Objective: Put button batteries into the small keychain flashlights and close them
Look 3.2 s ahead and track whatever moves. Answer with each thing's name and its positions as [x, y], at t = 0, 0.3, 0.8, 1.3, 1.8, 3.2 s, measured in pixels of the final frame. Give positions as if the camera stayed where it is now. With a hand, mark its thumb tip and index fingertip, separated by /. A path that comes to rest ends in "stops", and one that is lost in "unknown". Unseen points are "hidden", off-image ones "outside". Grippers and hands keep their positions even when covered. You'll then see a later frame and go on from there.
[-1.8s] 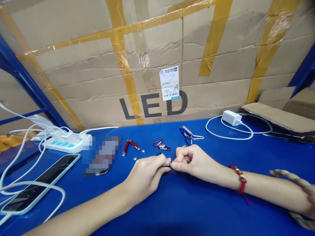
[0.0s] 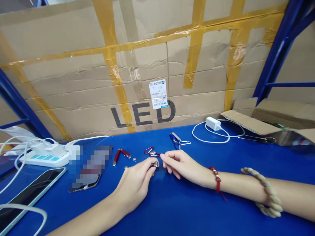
small black keychain flashlight: [155, 165] [155, 165] [155, 166] [155, 166] [156, 165] [155, 174]
left hand: [153, 166]/[159, 167] [153, 167]/[158, 164] [154, 167]/[159, 166] [153, 167]/[159, 168] [153, 167]/[157, 169] [157, 175]/[162, 178]
right hand: [159, 154]/[164, 168] [159, 176]/[172, 189] [160, 186]/[175, 190] [158, 186]/[173, 190] [162, 167]/[159, 165] [154, 170]/[166, 183]

